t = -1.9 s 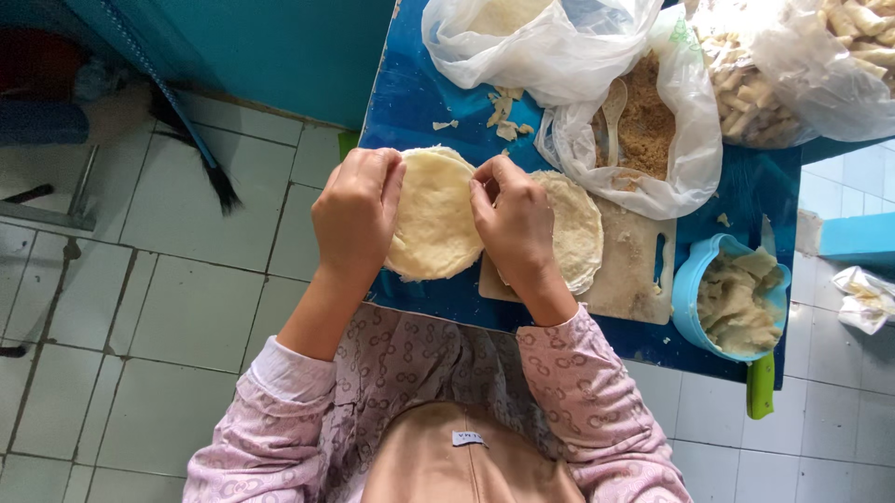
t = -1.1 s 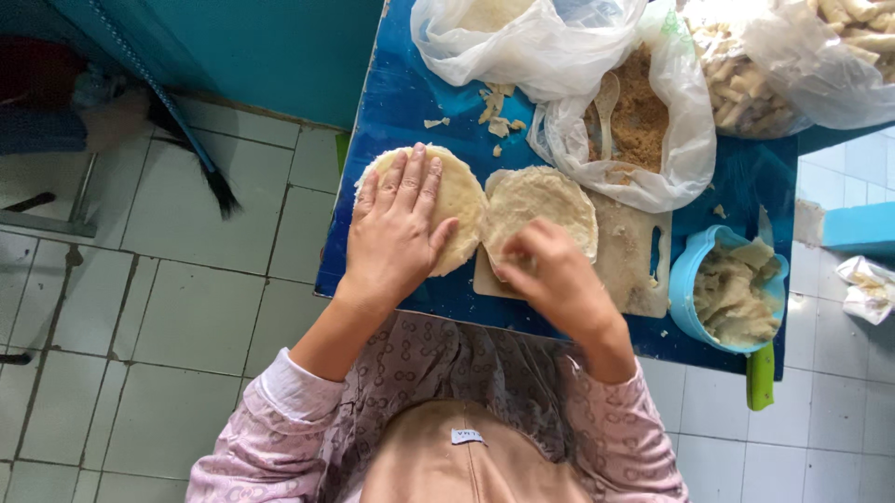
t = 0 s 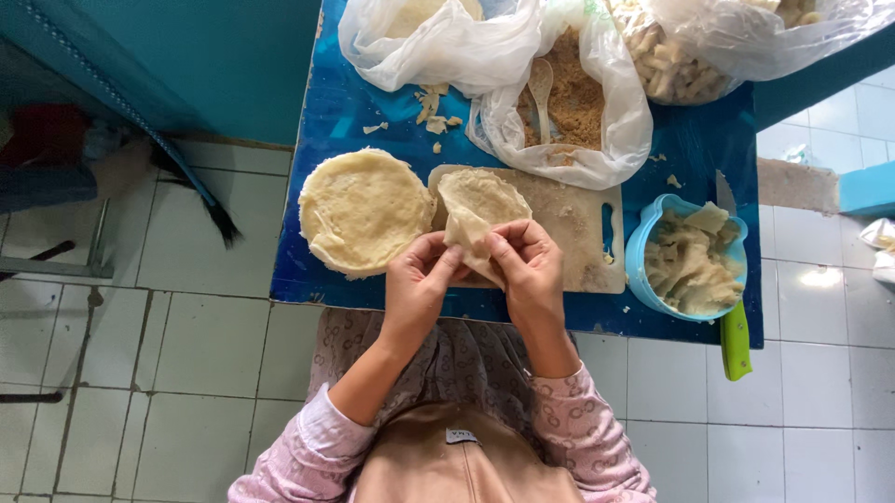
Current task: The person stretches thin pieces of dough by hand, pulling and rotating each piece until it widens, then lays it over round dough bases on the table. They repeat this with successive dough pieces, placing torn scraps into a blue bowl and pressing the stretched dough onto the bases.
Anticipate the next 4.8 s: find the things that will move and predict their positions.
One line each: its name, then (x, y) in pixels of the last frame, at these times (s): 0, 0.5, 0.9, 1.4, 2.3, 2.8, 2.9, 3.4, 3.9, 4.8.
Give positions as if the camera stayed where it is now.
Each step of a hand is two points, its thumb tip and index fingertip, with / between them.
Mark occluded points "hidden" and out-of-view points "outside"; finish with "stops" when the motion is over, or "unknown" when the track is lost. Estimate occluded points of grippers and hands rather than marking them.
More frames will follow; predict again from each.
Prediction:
small stack of round dough wrappers: (482, 221) (495, 229) (491, 236) (496, 234) (503, 235) (525, 230) (512, 228) (490, 224) (488, 231) (458, 248)
left hand: (457, 246)/(466, 233) (460, 245)/(472, 239) (460, 238)/(470, 228) (465, 243)/(472, 242) (470, 243)/(479, 244) (466, 228)/(489, 218) (458, 222)/(480, 216) (451, 249)/(460, 217) (462, 265)/(454, 234) (441, 241)/(450, 220)
right hand: (495, 234)/(494, 232) (517, 227)/(515, 226) (508, 241)/(509, 239) (502, 232)/(503, 229) (506, 241)/(502, 238) (593, 214)/(579, 201) (577, 206)/(573, 196) (496, 263)/(490, 259) (501, 253)/(499, 253) (553, 237)/(540, 231)

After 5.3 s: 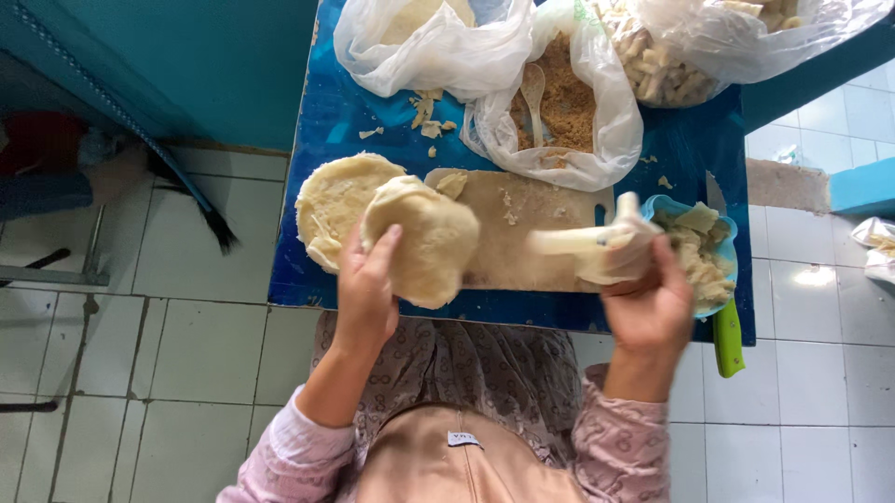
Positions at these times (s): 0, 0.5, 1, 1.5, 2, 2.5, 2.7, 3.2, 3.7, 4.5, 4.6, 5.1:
small stack of round dough wrappers: (421, 240) (524, 211) (524, 225) (524, 225) (524, 225) (524, 225) (522, 227) (498, 246) (489, 249) (474, 260) (474, 259) (486, 266)
thin round dough wrapper: (604, 245) (497, 209) (398, 249) (362, 217) (360, 215) (353, 224) stops
left hand: (395, 226)/(397, 198) (427, 180)/(486, 181) (371, 233)/(396, 203) (331, 202)/(331, 198) (311, 190)/(308, 187) (278, 200)/(261, 177) (350, 232)/(344, 219) (473, 273)/(471, 245) (471, 289)/(469, 276) (460, 266)/(453, 242) (460, 263)/(457, 242) (435, 272)/(440, 253)
right hand: (670, 240)/(655, 222) (530, 257)/(521, 240) (448, 227)/(438, 214) (405, 189)/(402, 192) (401, 182)/(404, 173) (463, 246)/(474, 236) (489, 263)/(496, 259) (490, 263)/(484, 267) (486, 261)/(482, 263) (487, 266)/(487, 252) (477, 268)/(479, 247) (537, 249)/(529, 240)

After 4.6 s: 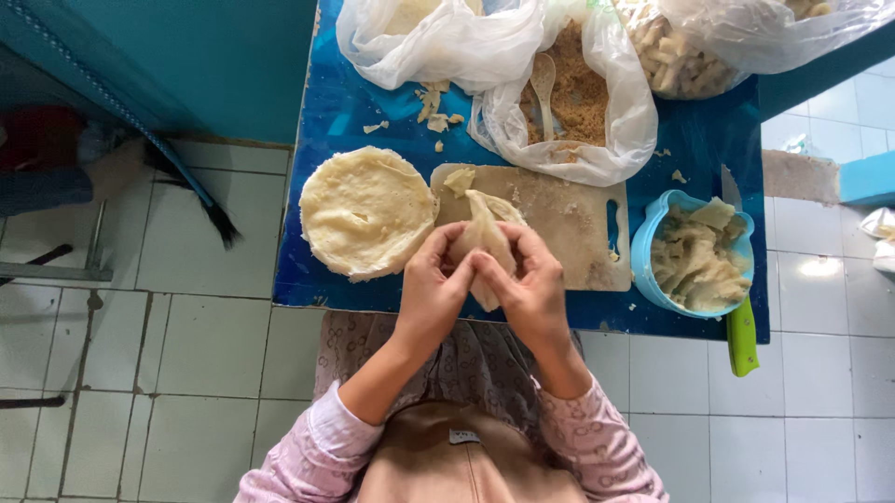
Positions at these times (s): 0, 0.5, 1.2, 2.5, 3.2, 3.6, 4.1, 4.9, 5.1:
small stack of round dough wrappers: (489, 245) (501, 253) (491, 264) (517, 263) (625, 245) (562, 226) stops
thin round dough wrapper: hidden hidden hidden (452, 250) (436, 290) (399, 299) (391, 283) (369, 205) (370, 207)
left hand: (475, 249)/(471, 228) (448, 258)/(452, 239) (454, 254)/(447, 246) (466, 254)/(450, 228) (436, 288)/(444, 282) (412, 315)/(407, 295) (349, 286)/(353, 274) (328, 174)/(314, 151) (350, 189)/(344, 161)
right hand: (492, 254)/(493, 233) (553, 235)/(544, 227) (527, 246)/(519, 244) (561, 235)/(553, 220) (694, 240)/(699, 221) (503, 257)/(511, 225) (444, 251)/(442, 251) (409, 160)/(410, 153) (415, 168)/(416, 155)

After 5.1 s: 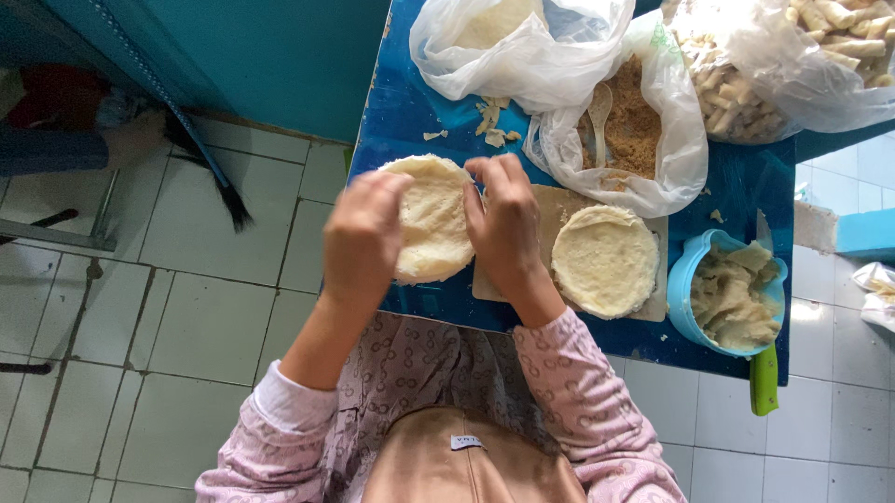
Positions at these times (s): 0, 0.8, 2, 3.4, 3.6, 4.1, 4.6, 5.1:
small stack of round dough wrappers: (606, 260) (591, 260) (541, 257) (536, 256) (535, 262) (531, 261) (558, 257) (697, 250)
thin round dough wrapper: hidden hidden hidden hidden hidden hidden (500, 258) (424, 224)
left hand: (401, 199)/(399, 171) (484, 261)/(480, 233) (512, 273)/(513, 269) (504, 269)/(509, 269) (498, 261)/(507, 256) (497, 247)/(517, 243) (455, 236)/(476, 228) (406, 220)/(429, 211)
right hand: (466, 185)/(470, 173) (585, 257)/(581, 258) (533, 268)/(527, 268) (548, 249)/(545, 248) (557, 260)/(554, 255) (573, 265)/(571, 255) (613, 260)/(599, 238) (702, 230)/(715, 231)

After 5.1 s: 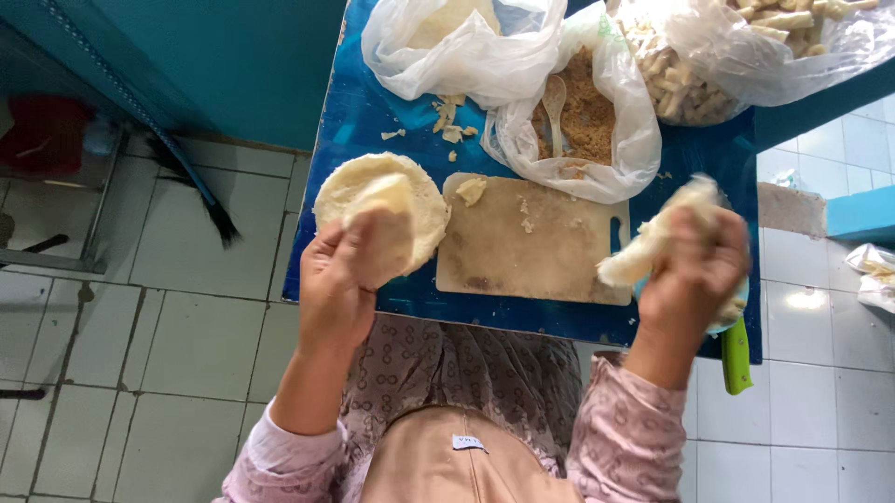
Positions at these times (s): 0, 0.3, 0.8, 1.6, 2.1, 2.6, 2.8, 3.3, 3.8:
small stack of round dough wrappers: (663, 235) (581, 228) (583, 235) stops
thin round dough wrapper: (380, 224) (438, 270) (485, 283) (387, 216) (420, 295) (474, 345) (483, 350) (474, 362) (482, 374)
left hand: (360, 221)/(385, 211) (422, 251)/(429, 232) (423, 279)/(431, 272) (329, 186)/(329, 185) (354, 267)/(427, 241) (418, 312)/(488, 317) (430, 318)/(499, 325) (452, 361)/(474, 347) (473, 394)/(473, 388)
right hand: (660, 213)/(674, 214) (521, 252)/(537, 215) (533, 246)/(525, 238) (425, 181)/(423, 175) (395, 370)/(367, 332) (446, 422)/(454, 400) (464, 413)/(468, 404) (493, 394)/(503, 378) (490, 388)/(506, 367)

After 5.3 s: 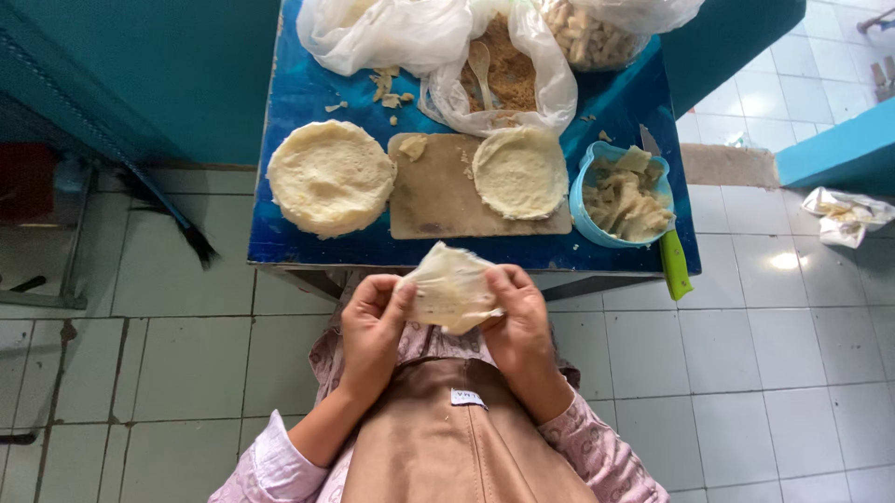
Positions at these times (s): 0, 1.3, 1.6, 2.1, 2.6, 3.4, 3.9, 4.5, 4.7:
thin round dough wrapper: (450, 288) (461, 299) (472, 292) (480, 283) (472, 257) (283, 180) (386, 202) (373, 225) (372, 227)
thin round dough wrapper: hidden hidden hidden hidden (504, 243) (504, 143) (503, 155) stops
left hand: (407, 289)/(412, 287) (453, 287)/(454, 281) (434, 277)/(444, 270) (456, 260)/(465, 270) (454, 244)/(449, 248) (281, 154)/(269, 150) (411, 239)/(400, 193) (337, 226)/(343, 222) (322, 202)/(327, 198)
right hand: (496, 272)/(487, 274) (485, 288)/(486, 285) (524, 258)/(513, 258) (512, 260)/(497, 260) (518, 228)/(504, 229) (484, 174)/(496, 148) (446, 196)/(423, 185) (408, 200)/(399, 193) (400, 176)/(396, 172)

